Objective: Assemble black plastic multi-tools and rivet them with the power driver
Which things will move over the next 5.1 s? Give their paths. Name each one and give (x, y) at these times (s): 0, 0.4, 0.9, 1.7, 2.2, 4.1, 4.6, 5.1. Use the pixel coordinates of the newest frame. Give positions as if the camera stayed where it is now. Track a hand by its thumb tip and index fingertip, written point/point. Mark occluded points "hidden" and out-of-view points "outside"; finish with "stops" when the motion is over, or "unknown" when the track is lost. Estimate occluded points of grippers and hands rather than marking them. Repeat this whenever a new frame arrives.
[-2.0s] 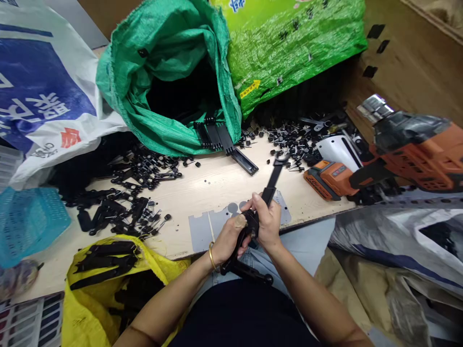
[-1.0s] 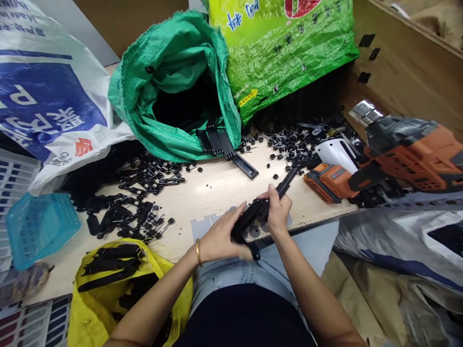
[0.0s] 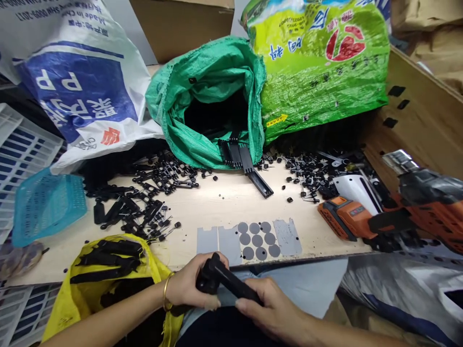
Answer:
black folding plastic assembly: (226, 279) (227, 248) (246, 229) (237, 176) stops
long black plastic channel body: (260, 182) (260, 182) (260, 182) (271, 216) (257, 205) (265, 221) stops
short black plastic link: hidden hidden hidden hidden (165, 176) (222, 204) (224, 215) (228, 220)
left hand: (223, 308)/(229, 277) (222, 250)/(231, 232) (252, 241)/(252, 210) (248, 183)/(250, 175) (182, 183)/(186, 179) (224, 209)/(224, 201) (227, 218)/(227, 204) (232, 222)/(230, 207)
right hand: (238, 304)/(253, 311) (237, 263)/(237, 277) (253, 206)/(254, 199) (290, 202)/(281, 199) (247, 206)/(257, 193) (266, 250)/(266, 247) unknown

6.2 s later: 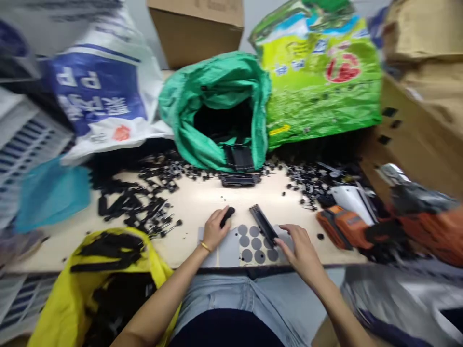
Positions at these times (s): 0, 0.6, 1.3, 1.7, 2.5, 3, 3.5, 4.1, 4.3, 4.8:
long black plastic channel body: (264, 226) (254, 229) (259, 232) (259, 233) (263, 211) (262, 229) (245, 227) (248, 227) stops
short black plastic link: (227, 216) (234, 224) (230, 223) (230, 227) (229, 225) (230, 227) (236, 215) (237, 219) stops
left hand: (228, 219)/(230, 207) (236, 226)/(235, 217) (232, 225)/(232, 217) (232, 228)/(233, 220) (232, 227)/(232, 219) (232, 227)/(233, 220) (236, 218)/(238, 211) (238, 221)/(240, 212) stops
right hand: (280, 237)/(282, 227) (254, 231)/(254, 226) (264, 237)/(249, 238) (279, 220)/(278, 218) (273, 216)/(280, 211) (268, 239)/(270, 228) (244, 233)/(242, 219) (246, 230)/(246, 215) stops

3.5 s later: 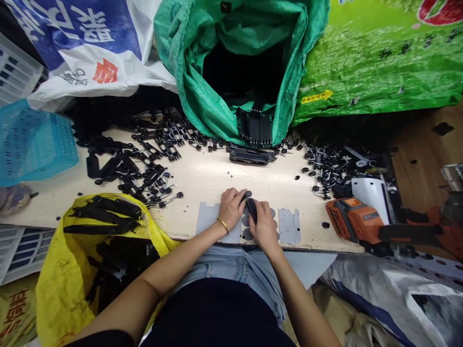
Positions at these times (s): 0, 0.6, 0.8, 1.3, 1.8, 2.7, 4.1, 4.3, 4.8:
long black plastic channel body: (252, 210) (256, 210) (256, 209) (257, 209) (257, 210) (256, 210) (244, 212) (244, 216) (250, 226)
short black plastic link: (245, 197) (246, 202) (246, 201) (248, 202) (248, 203) (249, 201) (232, 198) (235, 201) (248, 250)
black forked plastic arm: hidden hidden hidden hidden hidden hidden (337, 159) (310, 184) (298, 196)
left hand: (244, 199)/(247, 192) (247, 203)/(250, 194) (246, 205)/(250, 195) (247, 205)/(251, 195) (247, 203)/(254, 195) (252, 204)/(261, 197) (232, 201)/(236, 186) (236, 210)/(246, 198) (260, 216)/(258, 212)
right hand: (252, 215)/(251, 202) (254, 213)/(256, 198) (255, 214)/(257, 196) (255, 214)/(258, 196) (255, 216)/(256, 196) (255, 217)/(256, 196) (335, 175)/(346, 172) (300, 198)/(304, 198) (280, 199)/(281, 204)

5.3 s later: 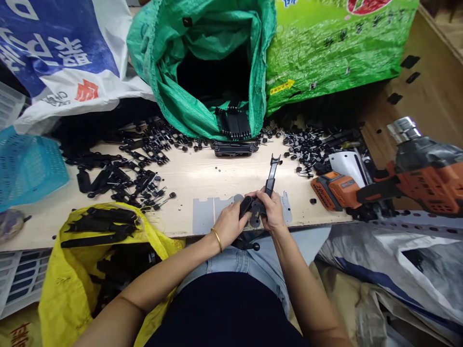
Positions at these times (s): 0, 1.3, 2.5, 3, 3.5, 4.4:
long black plastic channel body: (244, 211) (242, 218) (235, 214) (234, 217) (230, 216) (232, 223)
short black plastic link: (247, 245) (246, 259) (242, 250) (247, 253) (240, 253) (240, 260)
black forked plastic arm: (271, 179) (273, 187) (261, 183) (257, 184) (253, 181) (246, 185)
left hand: (247, 213)/(247, 208) (245, 222)/(245, 215) (237, 216)/(236, 214) (245, 224)/(242, 226) (236, 222)/(234, 225) (234, 230)/(237, 223)
right hand: (257, 190)/(259, 198) (256, 200)/(257, 206) (244, 197)/(245, 203) (242, 201)/(244, 204) (238, 198)/(241, 204) (232, 200)/(239, 206)

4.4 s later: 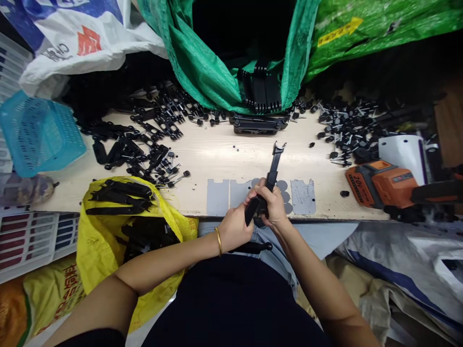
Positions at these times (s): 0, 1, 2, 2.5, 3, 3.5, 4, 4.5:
long black plastic channel body: (251, 210) (241, 169) (263, 175) (257, 173) (260, 175) stops
short black plastic link: (256, 248) hidden hidden (242, 184) (242, 184) (242, 185) stops
black forked plastic arm: (273, 171) (285, 176) (310, 188) (289, 186) (309, 190) (314, 190) stops
black-headed metal pin: hidden hidden (326, 127) (288, 161) (290, 178) (282, 179) hidden hidden
black-headed metal pin: hidden hidden hidden (196, 115) (231, 161) (233, 162) (238, 170) hidden
left hand: (252, 217)/(256, 210) (252, 175)/(259, 163) (272, 184)/(286, 171) (199, 124)/(203, 123) (235, 156)/(231, 156) (239, 159)/(238, 159) (241, 171)/(244, 168) (243, 171)/(245, 170)
right hand: (255, 186)/(262, 193) (277, 183)/(283, 189) (324, 129)/(322, 128) (296, 158)/(297, 156) (290, 177)/(289, 175) (282, 180)/(281, 177) (281, 189)/(282, 174) (280, 190)/(276, 175)

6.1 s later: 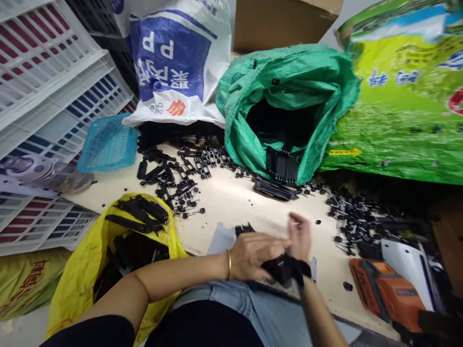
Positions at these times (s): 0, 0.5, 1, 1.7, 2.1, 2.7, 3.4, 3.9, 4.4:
long black plastic channel body: (273, 258) (262, 198) (259, 202) stops
long black plastic channel body: hidden (279, 164) (293, 259) (278, 243) (263, 247) stops
short black plastic link: hidden hidden (187, 180) (240, 225) (248, 235) (252, 240) (252, 235) (257, 234) (257, 234)
left hand: (286, 284)/(290, 254) (281, 222)/(282, 201) (188, 185)/(189, 178) (240, 233)/(242, 225) (250, 241)/(251, 231) (254, 240)/(257, 234) (255, 237)/(259, 230) (257, 237)/(261, 230) (256, 234)/(260, 226)
right hand: (298, 222)/(293, 214) (279, 170)/(285, 169) (295, 239)/(290, 231) (273, 246)/(285, 232) (264, 253)/(263, 241) (261, 254)/(264, 234) stops

